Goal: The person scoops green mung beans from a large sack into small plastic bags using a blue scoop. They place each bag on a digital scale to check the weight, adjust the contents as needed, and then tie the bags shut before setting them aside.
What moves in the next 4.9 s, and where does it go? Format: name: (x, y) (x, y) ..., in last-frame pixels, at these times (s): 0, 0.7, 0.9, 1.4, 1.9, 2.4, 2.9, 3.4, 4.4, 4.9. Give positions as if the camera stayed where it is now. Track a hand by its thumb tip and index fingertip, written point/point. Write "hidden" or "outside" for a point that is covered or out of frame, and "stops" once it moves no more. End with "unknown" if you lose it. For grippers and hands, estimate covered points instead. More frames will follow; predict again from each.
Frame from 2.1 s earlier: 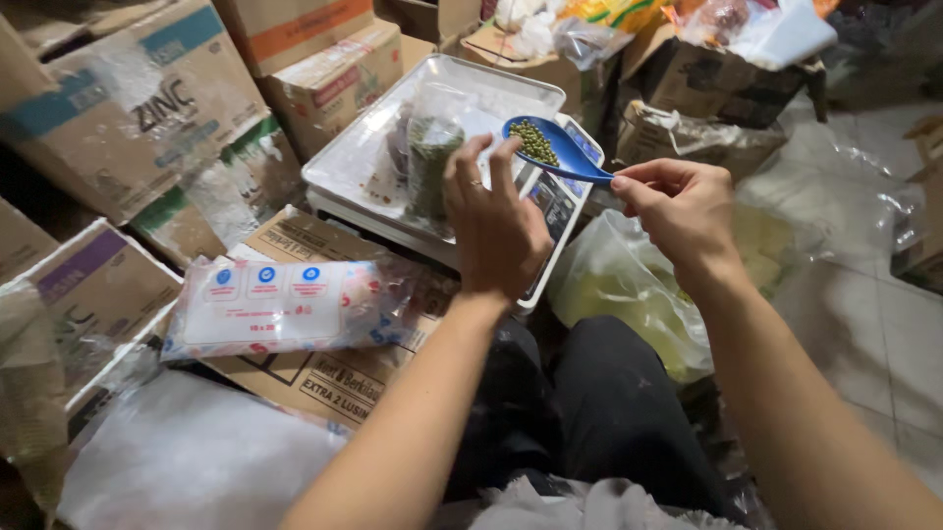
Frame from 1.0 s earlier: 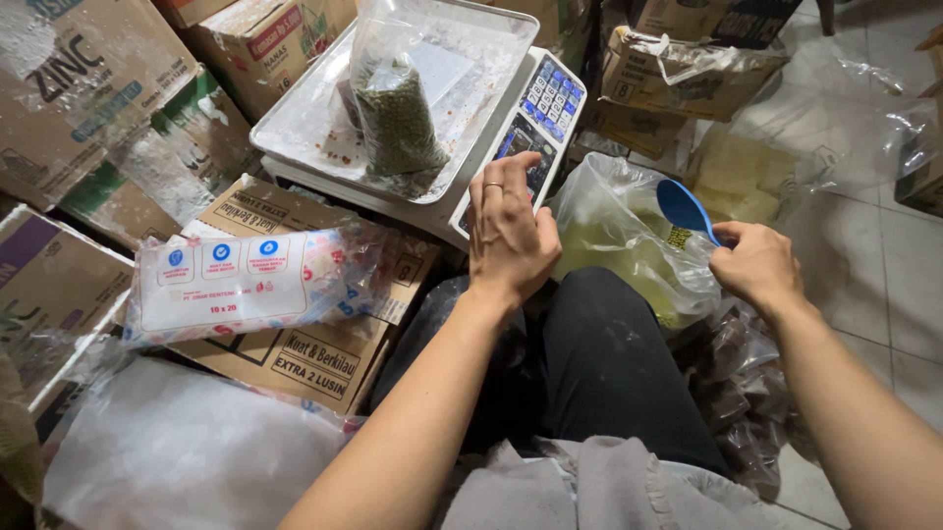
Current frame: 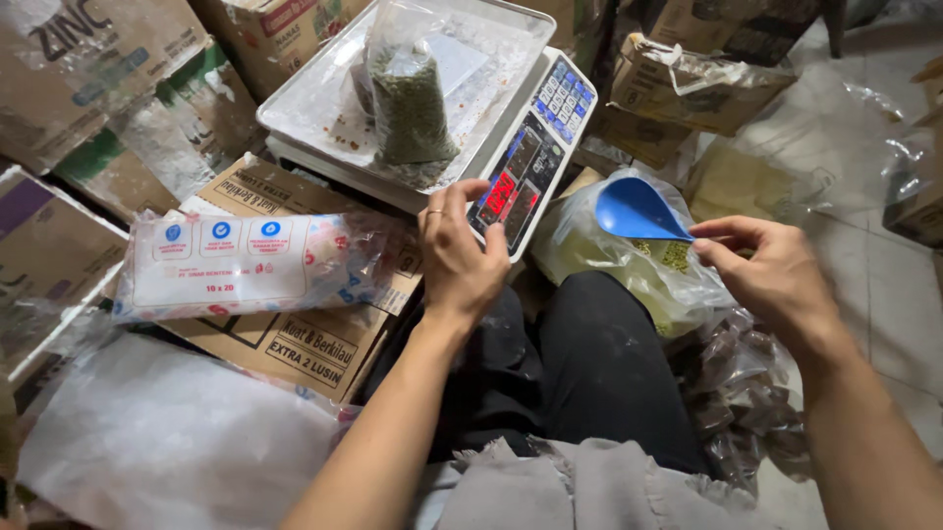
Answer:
blue plastic scoop: (645, 216) (424, 305) (373, 319) (273, 352) (259, 361) (251, 342) stops
small clear bag of green mung beans: (408, 100) (408, 100) (408, 100) (408, 100) (408, 100) (408, 100) (424, 104) (420, 96) (475, 309) (529, 308)
left hand: (490, 223)/(481, 185) (391, 265)/(385, 251) (330, 295)/(339, 268) (215, 339)/(214, 321) (233, 275)/(220, 269) (322, 196)/(320, 184) outside outside (466, 195)/(466, 223) (506, 235)/(497, 228)
right hand: (702, 249)/(695, 236) (517, 317)/(506, 311) (488, 345)/(477, 335) (396, 353)/(389, 334) (405, 339)/(397, 322) (448, 175)/(440, 169) (423, 4)/(435, 21) outside (557, 247)/(513, 124) (480, 303)/(479, 283)

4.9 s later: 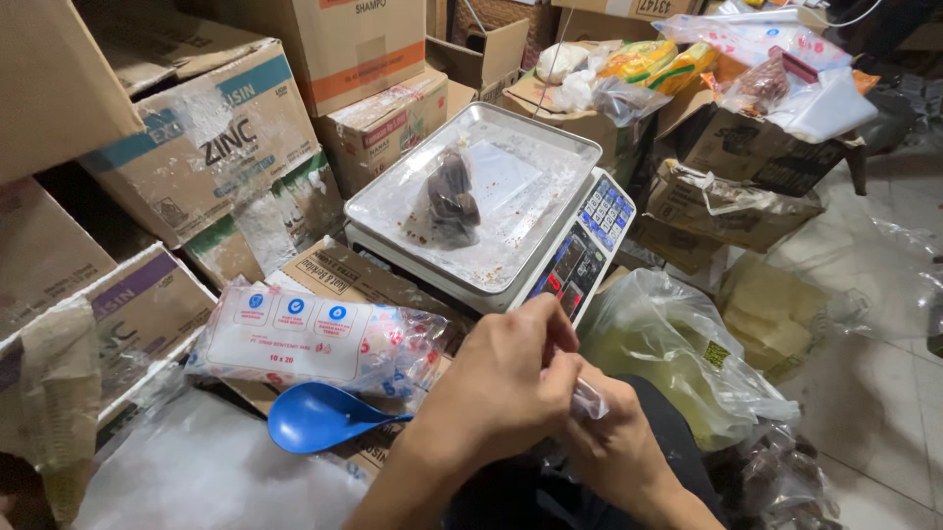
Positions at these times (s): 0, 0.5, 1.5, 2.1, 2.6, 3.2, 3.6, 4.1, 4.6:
small clear bag of green mung beans: (578, 412) (559, 400) (556, 395) (557, 411) (558, 405) (608, 393) (599, 359) (546, 358) (537, 404)
left hand: (575, 352)/(563, 343) (575, 402)/(515, 289) (577, 375)/(574, 353) (554, 349)/(572, 348) (551, 387)/(561, 375) (584, 317)/(594, 315) (548, 333)/(549, 341) (541, 340)/(541, 339) (558, 358)/(559, 342)
right hand: (537, 406)/(536, 386) (545, 391)/(525, 352) (571, 357)/(582, 370) (612, 371)/(536, 296) (613, 390)/(589, 371) (578, 343)/(546, 341) (526, 355)/(518, 359) (542, 380)/(543, 365) (575, 333)/(563, 352)

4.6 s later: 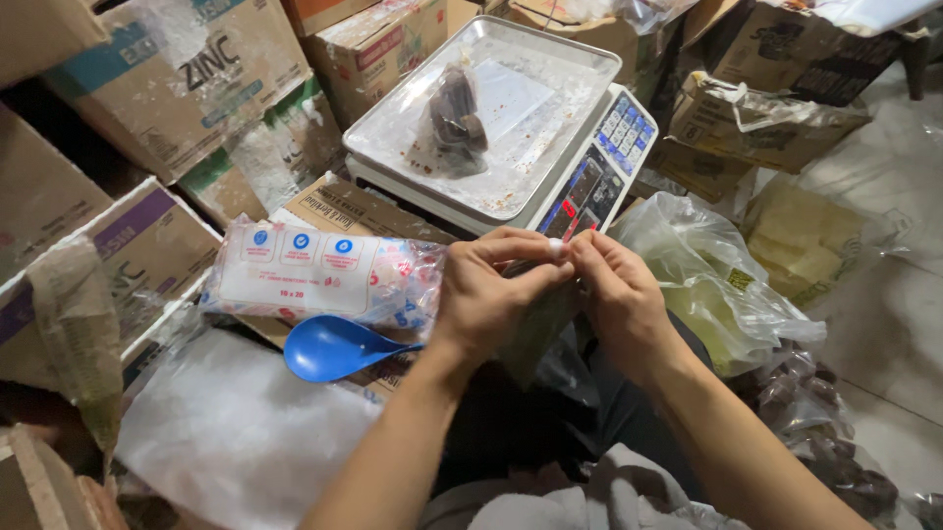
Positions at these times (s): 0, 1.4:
left hand: (562, 268)/(563, 252) (520, 260)/(499, 235)
right hand: (581, 245)/(567, 265) (553, 278)/(540, 273)

